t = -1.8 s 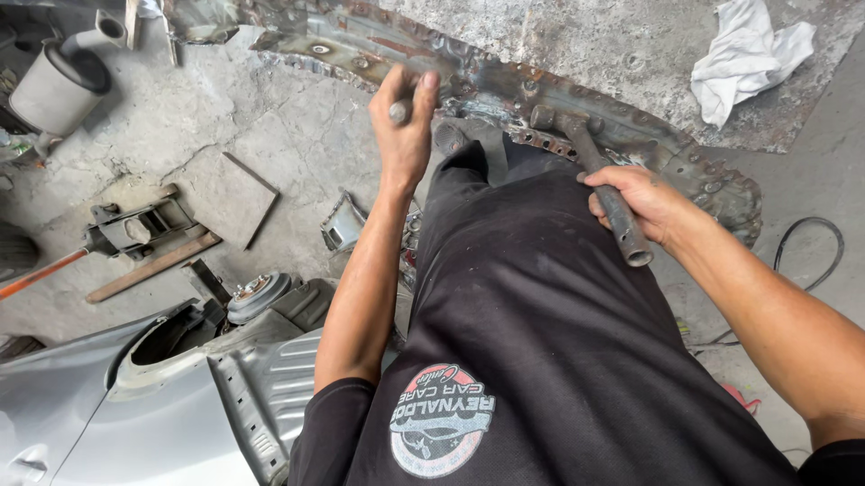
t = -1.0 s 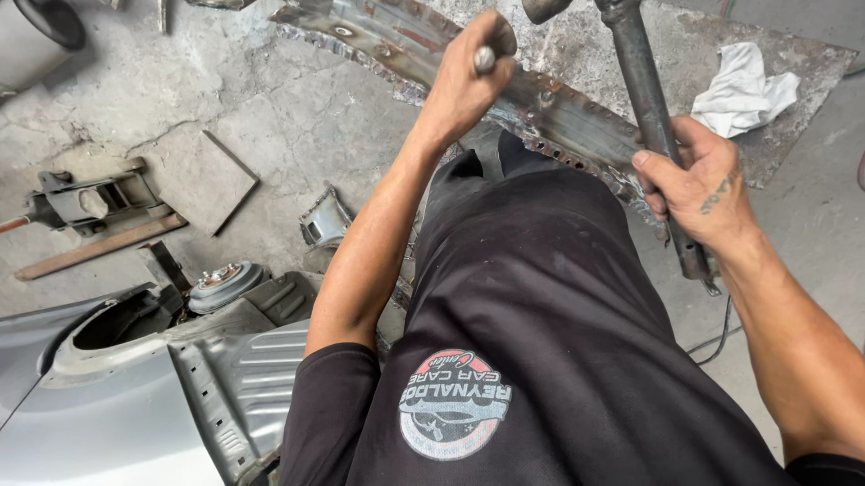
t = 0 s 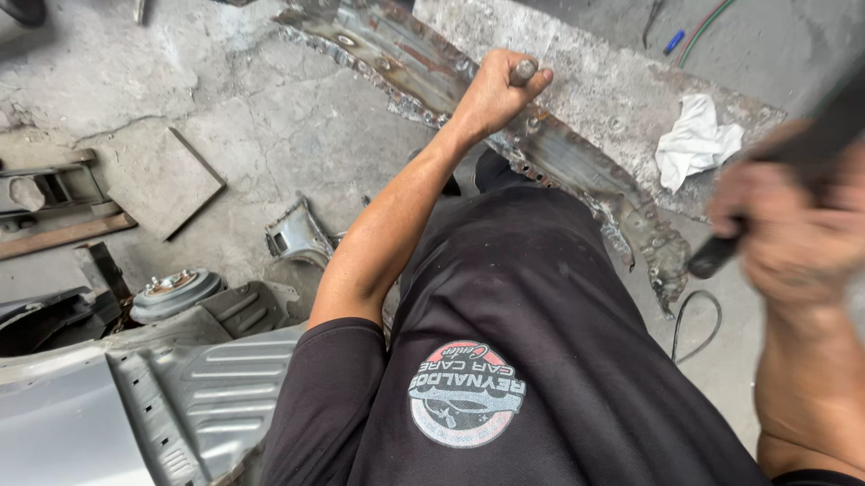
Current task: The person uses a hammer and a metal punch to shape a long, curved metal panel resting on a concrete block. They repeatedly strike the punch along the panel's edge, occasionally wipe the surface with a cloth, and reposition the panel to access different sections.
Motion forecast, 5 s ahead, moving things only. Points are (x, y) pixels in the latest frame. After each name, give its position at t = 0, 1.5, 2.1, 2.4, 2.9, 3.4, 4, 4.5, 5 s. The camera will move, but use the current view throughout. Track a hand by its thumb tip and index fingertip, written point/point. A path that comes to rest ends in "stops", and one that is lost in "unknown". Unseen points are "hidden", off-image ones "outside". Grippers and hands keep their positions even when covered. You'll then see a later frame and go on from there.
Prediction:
ball-peen hammer: (818, 142) (824, 256) (744, 119) (801, 258) (663, 133) (779, 155) (791, 265) (833, 173) (683, 164)
long metal punch (chisel): (520, 74) (536, 74) (533, 69) (533, 75) (544, 94) (531, 86) (561, 100) (558, 84) (569, 114)
left hand: (549, 72)/(522, 97) (563, 75)/(534, 99) (557, 70)/(527, 87) (562, 75)/(534, 99) (567, 92)/(543, 106) (561, 84)/(528, 103) (593, 98)/(553, 118) (584, 85)/(548, 105) (596, 112)/(568, 130)
right hand: (736, 187)/(734, 194) (837, 210)/(822, 223) (706, 165)/(717, 177) (811, 194)/(814, 193) (658, 175)/(680, 181) (726, 168)/(726, 198) (812, 218)/(798, 234) (766, 222)/(765, 239) (676, 205)/(698, 211)

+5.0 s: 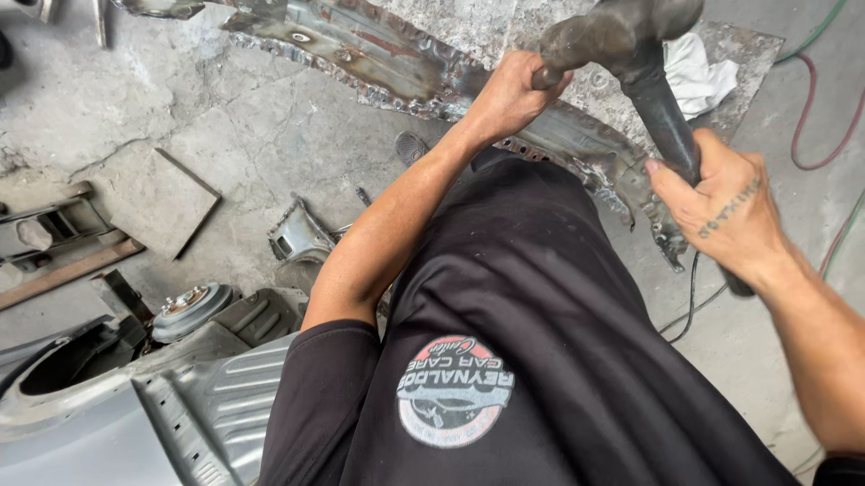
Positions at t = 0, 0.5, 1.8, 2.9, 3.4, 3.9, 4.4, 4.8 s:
ball-peen hammer: (662, 119) (777, 230) (795, 258) (692, 134) (692, 92) (665, 73) (685, 86) (655, 113)
long metal punch (chisel): (542, 80) (539, 72) (547, 79) (556, 89) (448, 33) (489, 59) (505, 71) (507, 82)
left hand: (569, 73)/(544, 96) (569, 66)/(535, 88) (579, 72)/(543, 96) (586, 80)/(557, 105) (481, 21)/(452, 51) (520, 47)/(495, 77) (531, 61)/(511, 85) (540, 62)/(513, 98)
right hand: (659, 162)/(683, 165) (783, 186)/(777, 183) (797, 210)/(792, 219) (669, 186)/(696, 207) (661, 151)/(674, 164) (653, 127)/(675, 129) (647, 136)/(672, 150) (637, 144)/(646, 153)

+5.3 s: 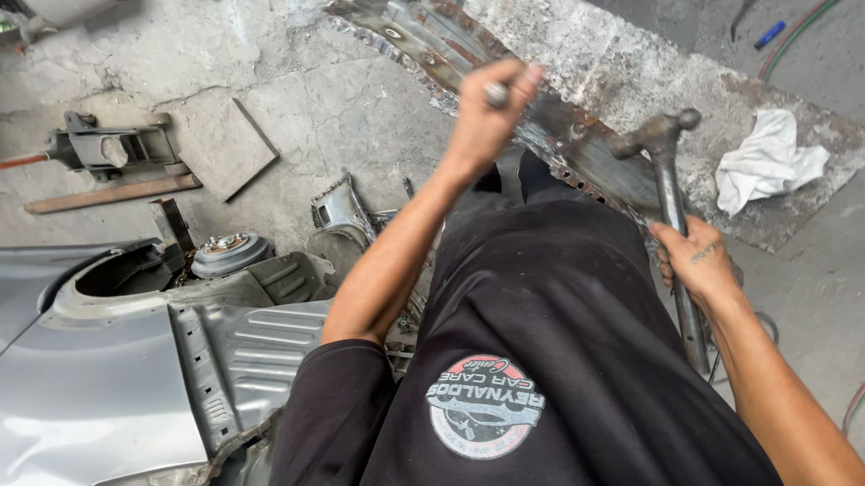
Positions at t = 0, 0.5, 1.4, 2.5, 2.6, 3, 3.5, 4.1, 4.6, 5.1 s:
ball-peen hammer: (672, 209) (679, 213) (796, 223) (753, 185) stops
long metal punch (chisel): (500, 94) (446, 47) (656, 125) stops
long curved metal panel: (547, 119) (547, 119) (547, 119) (543, 128) (541, 124) (530, 112) (529, 119) (526, 116) (526, 125) (516, 147)
left hand: (536, 71)/(526, 103) (385, 10)/(401, 46) (614, 75)/(612, 93) (436, 112)/(446, 89) (441, 109)/(449, 86) (463, 109)/(456, 79) (437, 122)/(448, 82) (396, 147)/(393, 136) (391, 77)/(393, 83) (390, 77)/(400, 85)
right hand: (654, 228)/(657, 234) (650, 223)/(653, 232) (710, 262)/(717, 268) (622, 262)/(642, 231) (635, 250)/(651, 231) (650, 245)/(659, 233) (631, 258)/(640, 245) (635, 256)/(643, 242) (623, 262)/(637, 246) (609, 281)/(641, 257)

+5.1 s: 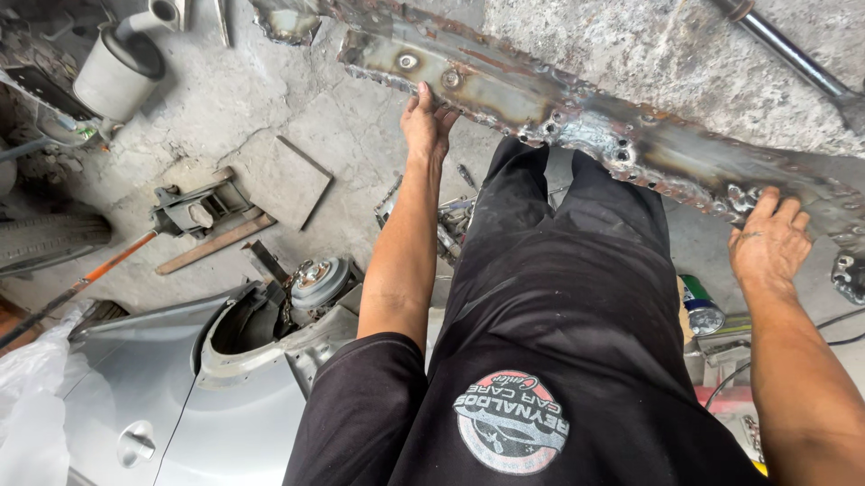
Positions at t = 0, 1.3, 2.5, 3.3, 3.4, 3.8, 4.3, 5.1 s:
long curved metal panel: (588, 128) (594, 117) (584, 130) (581, 131) (585, 130) (591, 129) (595, 134) outside
left hand: (420, 81)/(431, 83) (431, 81)/(445, 102) (426, 60)/(404, 46) (435, 70)/(419, 43) (431, 65)/(412, 20) (413, 110)/(381, 77) (429, 50)/(422, 49) (446, 71)/(437, 70)
right hand: (732, 233)/(773, 198) (747, 215)/(785, 179) (687, 158)/(693, 128) (695, 182)/(692, 167) (697, 177)/(692, 159) (703, 169)/(697, 150) (706, 188)/(701, 166) unknown

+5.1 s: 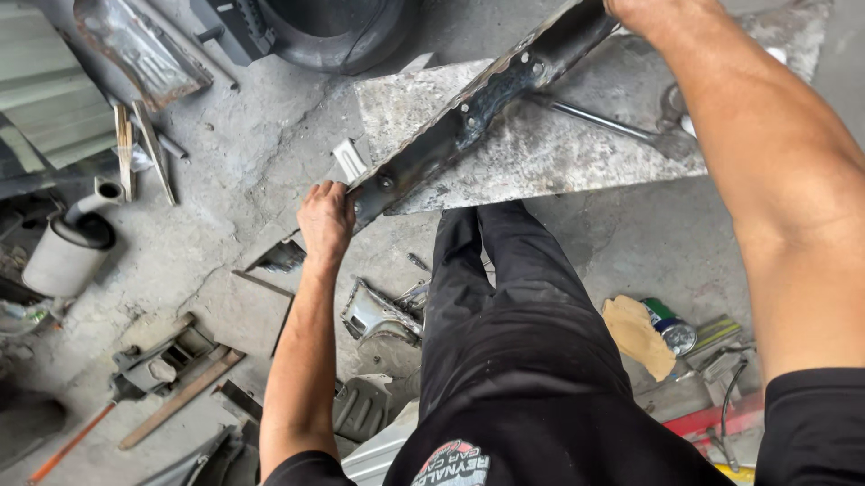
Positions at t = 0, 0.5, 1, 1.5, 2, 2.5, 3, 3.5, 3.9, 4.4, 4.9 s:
ball-peen hammer: (674, 105) (674, 105) (674, 105) (674, 105) (674, 105) (674, 105) (674, 105) (734, 121) (711, 136) (628, 105) (690, 166)
long metal punch (chisel): (601, 121) (601, 121) (601, 121) (601, 121) (588, 117) (592, 122) (554, 128) stops
long curved metal panel: (493, 97) (468, 105) (469, 96) (443, 77) (458, 72) (469, 49) (464, 34) (431, 57) (458, 46) (485, 37) (478, 63)
left hand: (353, 194)/(345, 195) (329, 261)/(313, 253) (359, 275)/(353, 272) (354, 271)/(343, 266) (356, 268)/(350, 261) (355, 269)/(351, 261) (352, 271)/(347, 264) (346, 273)/(335, 270) (347, 283)/(337, 279) (358, 280)/(357, 275) (360, 287)/(358, 283)

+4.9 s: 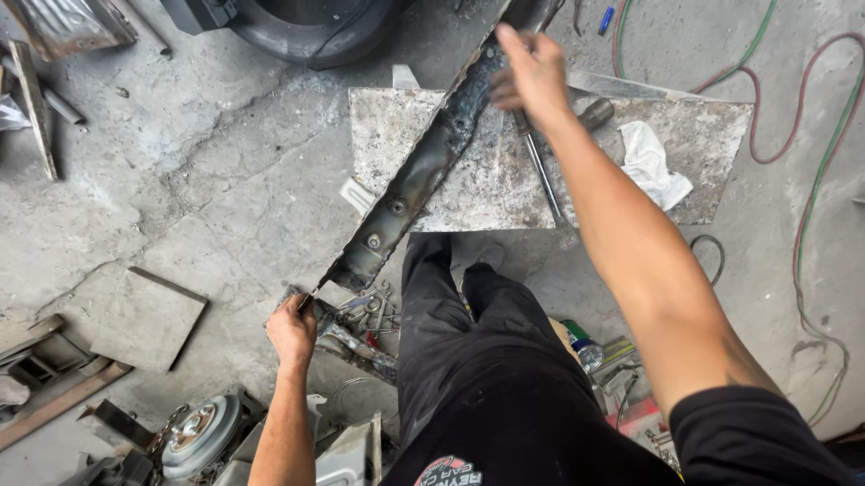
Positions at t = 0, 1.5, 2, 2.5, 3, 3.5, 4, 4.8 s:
ball-peen hammer: (595, 117) (595, 117) (595, 117) (595, 117) (595, 117) (595, 117) (627, 190) (748, 215)
long curved metal panel: (470, 97) (716, 138) (702, 146) (680, 169) (655, 183) (687, 124) (690, 130) (658, 180)
left hand: (310, 302)/(308, 298) (602, 343)/(603, 334) (615, 319)/(611, 316) (634, 312)/(626, 302) (629, 308)/(624, 298) (634, 309)/(630, 294) (631, 308)/(627, 294) (622, 305)/(617, 291)

